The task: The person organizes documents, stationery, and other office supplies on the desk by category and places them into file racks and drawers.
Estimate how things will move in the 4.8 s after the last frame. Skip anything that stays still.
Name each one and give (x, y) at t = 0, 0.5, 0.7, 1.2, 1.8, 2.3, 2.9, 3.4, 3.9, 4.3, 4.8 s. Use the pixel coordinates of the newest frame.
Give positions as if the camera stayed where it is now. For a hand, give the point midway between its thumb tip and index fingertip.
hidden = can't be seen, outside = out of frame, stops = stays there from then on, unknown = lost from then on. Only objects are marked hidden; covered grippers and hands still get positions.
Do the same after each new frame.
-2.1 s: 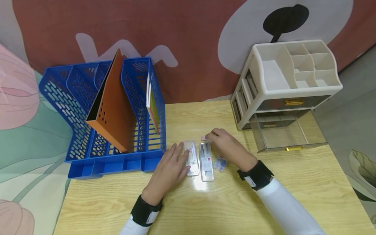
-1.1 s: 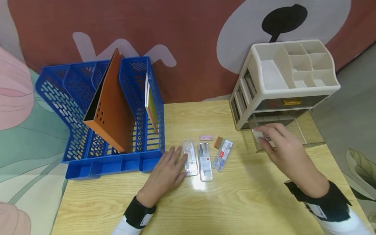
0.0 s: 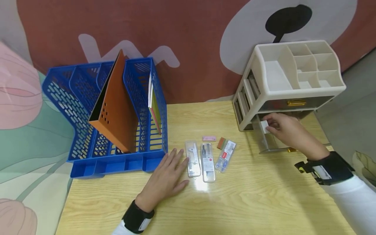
pink eraser: (209, 138) (209, 138) (209, 138) (209, 138) (209, 138) hidden hidden (214, 132) (238, 131) (264, 129) (284, 127)
left hand: (190, 170) (190, 168) (191, 168) (194, 165) (199, 166) (202, 163) (202, 160) (205, 161) (213, 161) (216, 160) (227, 163)
right hand: (267, 125) (268, 125) (271, 126) (264, 133) (223, 144) (209, 143) (206, 142) (214, 139) (232, 136) (259, 134) (280, 126)

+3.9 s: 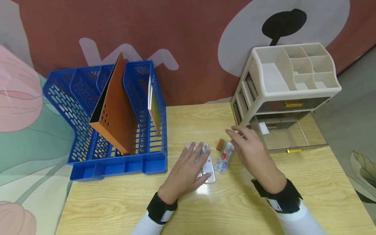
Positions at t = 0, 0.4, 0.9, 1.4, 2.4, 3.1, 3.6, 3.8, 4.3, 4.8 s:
pink eraser: (237, 132) (262, 130) (281, 128) (277, 124) hidden (276, 127) stops
left hand: (212, 163) (215, 161) (226, 164) (229, 165) (216, 164) (205, 172) (200, 175) (199, 176) stops
right hand: (231, 137) (257, 134) (278, 127) (276, 125) (272, 129) (227, 142) (216, 147) (216, 148) (216, 147) (214, 145)

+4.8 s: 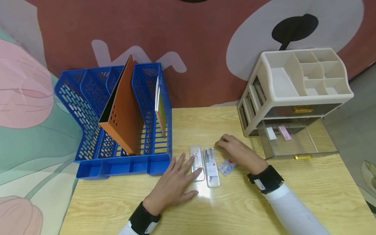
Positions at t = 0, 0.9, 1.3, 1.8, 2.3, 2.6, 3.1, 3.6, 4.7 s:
brown and green eraser: hidden hidden hidden (292, 136) (297, 131) stops
right hand: (219, 148) (236, 148) (267, 144) (292, 134) (300, 133) (298, 132) (298, 131) (303, 133) (327, 152)

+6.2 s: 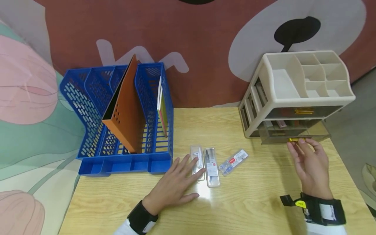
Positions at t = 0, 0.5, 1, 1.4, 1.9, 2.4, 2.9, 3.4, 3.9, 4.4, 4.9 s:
translucent drawer with divider and gold handle: (293, 131) (291, 125) (289, 123) stops
translucent drawer with gold handle: hidden (274, 133) (274, 133) (274, 133) (277, 132) (279, 135) (282, 142) (284, 146) stops
right hand: (304, 140) (299, 128) (297, 123) (292, 132) (283, 130) (286, 137) (292, 149) (297, 159) (305, 163) (275, 162) (233, 160)

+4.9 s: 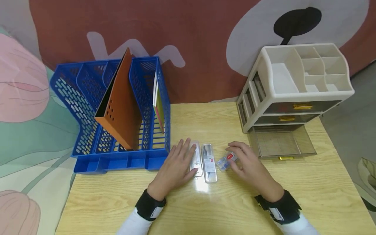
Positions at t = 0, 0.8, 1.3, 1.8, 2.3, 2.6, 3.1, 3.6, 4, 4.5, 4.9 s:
frosted clear compass case: (196, 159) (195, 158) (196, 152) (194, 150) (199, 148) (205, 153) (208, 153) (232, 143) (257, 141) (275, 140) (273, 137)
left hand: (198, 158) (200, 159) (198, 158) (195, 156) (197, 155) (204, 158) (205, 159) (197, 155) (196, 159) (195, 165) (194, 168)
right hand: (231, 156) (216, 154) (221, 153) (220, 151) (212, 150) (211, 156) (213, 158) (238, 149) (263, 147) (281, 146) (274, 141)

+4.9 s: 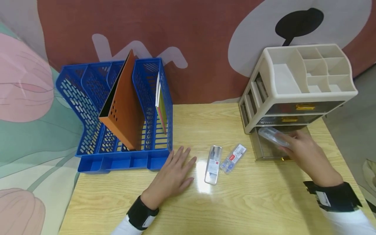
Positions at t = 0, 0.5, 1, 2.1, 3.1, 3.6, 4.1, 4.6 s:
frosted clear compass case: (276, 138) (269, 138) (264, 141) stops
clear compass case with white label: (213, 164) (213, 164) (213, 164) (213, 164) (214, 164) (208, 155) (206, 149) (205, 148)
left hand: (196, 168) (195, 170) (193, 170) (197, 169) (219, 179) (214, 166) (206, 157) (196, 155)
right hand: (277, 142) (269, 138) (268, 140) (263, 138) (227, 149) (222, 146) (215, 144) (204, 149)

